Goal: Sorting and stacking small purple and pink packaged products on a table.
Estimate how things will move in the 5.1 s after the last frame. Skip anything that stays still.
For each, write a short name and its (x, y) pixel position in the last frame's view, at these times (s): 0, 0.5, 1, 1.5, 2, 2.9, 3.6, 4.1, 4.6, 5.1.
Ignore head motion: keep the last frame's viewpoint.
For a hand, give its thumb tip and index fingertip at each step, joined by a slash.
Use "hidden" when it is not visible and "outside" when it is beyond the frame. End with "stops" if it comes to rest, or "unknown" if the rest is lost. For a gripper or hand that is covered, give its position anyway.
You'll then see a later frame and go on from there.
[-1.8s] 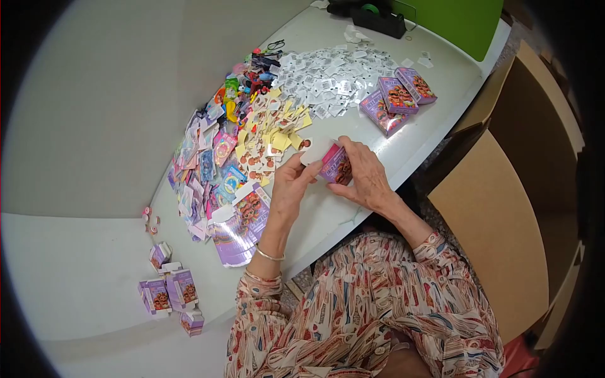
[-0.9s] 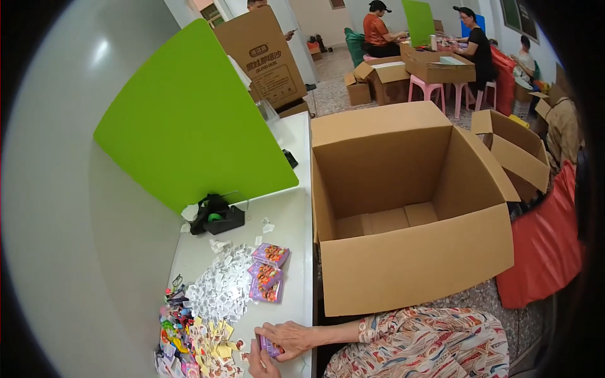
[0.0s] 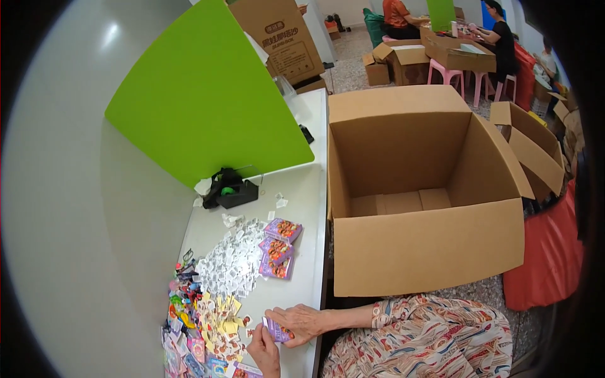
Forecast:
purple toy box: (277, 330) (286, 329) (287, 324) (291, 327) (289, 325) (275, 283) (270, 268) (264, 262) (269, 261) (269, 261)
purple toy box: (244, 377) (244, 377) (244, 377) (244, 377) (244, 377) (244, 377) (244, 377) outside (262, 343) (271, 338)
left hand: (263, 329)/(264, 325) (282, 337)/(271, 323) (274, 328)/(271, 320) (283, 335)/(275, 323) (284, 335)/(277, 327) (258, 284)/(254, 282) (268, 372)/(234, 365) (241, 372)/(234, 373) (259, 338)/(254, 337) (268, 346)/(255, 337)
right hand: (288, 341)/(270, 314) (292, 340)/(273, 311) (294, 334)/(275, 307) (294, 338)/(272, 311) (291, 337)/(275, 309) (287, 292)/(285, 270) (285, 297)/(280, 278) (280, 282)/(270, 263) (283, 353)/(266, 320) (284, 349)/(276, 327)

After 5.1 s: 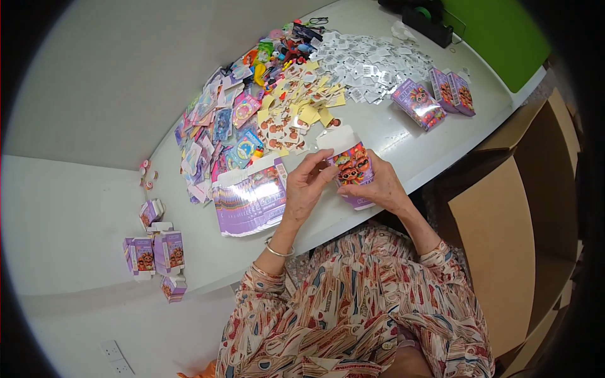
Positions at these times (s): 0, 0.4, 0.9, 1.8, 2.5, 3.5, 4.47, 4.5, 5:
purple toy box: (353, 170) (356, 184) (360, 182) (362, 188) (395, 162) (400, 155) (394, 151) stops
left hand: (334, 171)/(329, 149) (339, 187)/(342, 149) (345, 188)/(347, 154) (340, 183)/(346, 168) (354, 158)/(354, 154) (362, 109)/(361, 106) (348, 75)/(346, 68) (349, 74)/(347, 68) (334, 73)/(333, 69)
right hand: (343, 189)/(355, 160) (351, 206)/(353, 176) (351, 203)/(359, 175) (353, 207)/(362, 180) (374, 182)/(394, 139) (389, 176)/(413, 149) (385, 173)/(406, 150) stops

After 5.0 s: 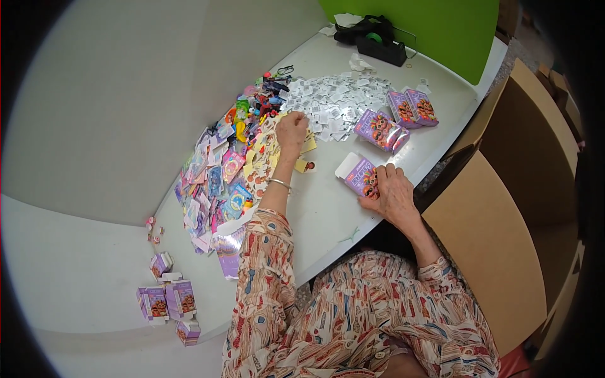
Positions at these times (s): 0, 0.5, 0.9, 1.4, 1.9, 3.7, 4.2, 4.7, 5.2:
purple toy box: (364, 178) (362, 179) (350, 174) (345, 181) (341, 183) (341, 182) (338, 183) (333, 177) (336, 183)
small yellow toy: (240, 130) (240, 130) (240, 130) (240, 130) (240, 130) (240, 130) (234, 127) (289, 160) (331, 175)
pink packet: (233, 166) (233, 166) (233, 166) (228, 163) (224, 161) (322, 170) (320, 170) (320, 165) (329, 164)
left hand: (305, 119)/(303, 115) (303, 122)/(302, 121) (320, 158)/(320, 154) (265, 157)/(262, 151) (214, 163)/(214, 159) (240, 130)/(237, 128) (237, 130)/(236, 128) (282, 152)/(284, 152) (318, 176)/(321, 173)
right hand: (363, 201)/(381, 175) (363, 202)/(379, 179) (352, 195)/(365, 169) (343, 201)/(354, 168) (340, 203)/(350, 173) (337, 202)/(351, 166) (335, 203)/(349, 167) (333, 196)/(346, 165) (334, 203)/(347, 172)

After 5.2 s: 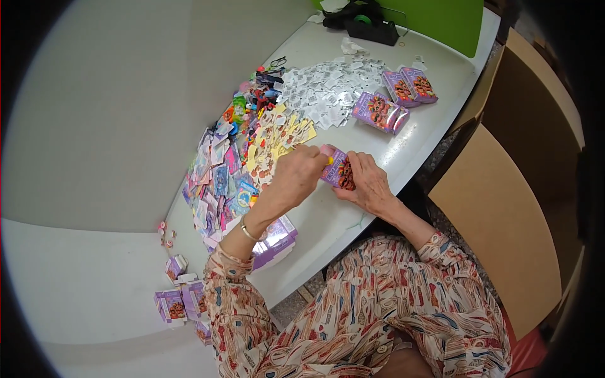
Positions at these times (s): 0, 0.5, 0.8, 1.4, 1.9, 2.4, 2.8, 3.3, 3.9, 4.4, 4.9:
purple toy box: (339, 169) (341, 167) (342, 171) (344, 173) (345, 175) (345, 179) (348, 181) (349, 181) (373, 150) stops
purple toy box: hidden hidden hidden hidden hidden hidden (270, 225) (270, 225) (270, 225) (273, 221) (314, 194)
left hand: (319, 164)/(321, 161) (316, 161)/(314, 150) (328, 167)/(326, 158) (317, 173)/(316, 163) (335, 170)/(336, 156) (335, 173)/(336, 164) (336, 184)/(336, 167) (343, 184)/(336, 164) (241, 178)/(228, 173) (287, 242)/(273, 207) (301, 182)/(300, 176)
right hand: (339, 190)/(348, 157) (339, 185)/(353, 157) (338, 190)/(351, 155) (341, 188)/(346, 148) (343, 186)/(347, 150) (343, 194)/(350, 150) (344, 195)/(351, 153) (347, 191)/(348, 151) (340, 205)/(340, 178) (338, 206)/(340, 179) (304, 218)/(320, 172)

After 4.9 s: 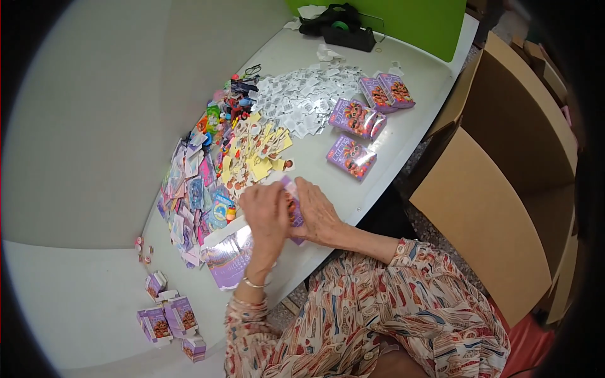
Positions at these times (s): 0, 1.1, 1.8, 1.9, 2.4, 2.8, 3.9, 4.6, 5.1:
purple toy box: (357, 117) (357, 117) (357, 117) (357, 117) (357, 117) (357, 117) (365, 120) (381, 76) (350, 66)
purple toy box: (291, 206) (323, 206) (325, 207) (324, 205) (323, 208) (326, 209) (306, 210) stops
left hand: (278, 194)/(277, 188) (306, 210)/(303, 191) (313, 211)/(309, 182) (313, 207)/(307, 181) (301, 196)/(305, 187) (308, 209)/(310, 192) (376, 133)/(358, 90) (387, 97)/(380, 50) (362, 85)/(347, 39)
right hand: (283, 230)/(297, 182) (314, 222)/(321, 195) (320, 226)/(323, 195) (320, 223)/(323, 193) (320, 226)/(321, 196) (322, 224)/(325, 196) (386, 135)/(403, 123) (386, 106)/(415, 94) (364, 119)/(381, 92)

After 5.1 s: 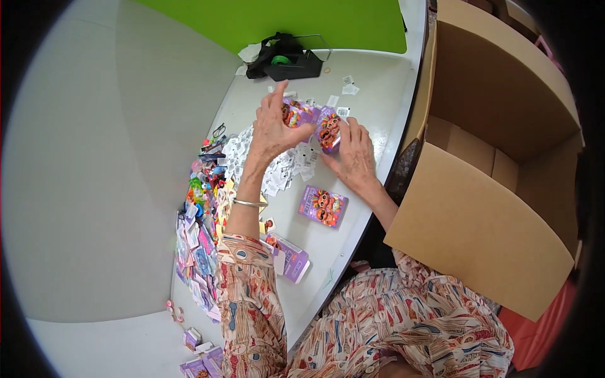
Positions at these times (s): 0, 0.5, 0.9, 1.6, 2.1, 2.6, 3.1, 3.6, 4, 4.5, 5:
purple toy box: (295, 113) (329, 136) (324, 133) hidden hidden hidden hidden hidden hidden hidden hidden
purple toy box: (329, 129) (342, 111) stops
purple toy box: (323, 206) (323, 206) (323, 206) (306, 137) (316, 136) stops
purple toy box: hidden hidden hidden (264, 247) (264, 247) (263, 241) (280, 256) (283, 259) (279, 236) (296, 240) (307, 251)
left hand: (314, 127)/(285, 82) (335, 151)/(321, 102) (342, 143)/(307, 98) (290, 299)/(275, 277) (275, 289)/(261, 273) (260, 274)/(243, 259) (262, 267)/(261, 250) (252, 254)/(247, 241) (257, 235)/(250, 229) (280, 246)/(270, 230) (295, 265)/(283, 228)
right hand: (332, 155)/(340, 123) (352, 135)/(365, 100) (363, 161)/(373, 135) (303, 158)/(311, 134) (287, 237)/(287, 205) (286, 255)/(273, 224) (294, 274)/(284, 231) (280, 245)/(270, 257) (286, 260)/(289, 208) (295, 258)/(290, 230) (315, 270)/(306, 245)

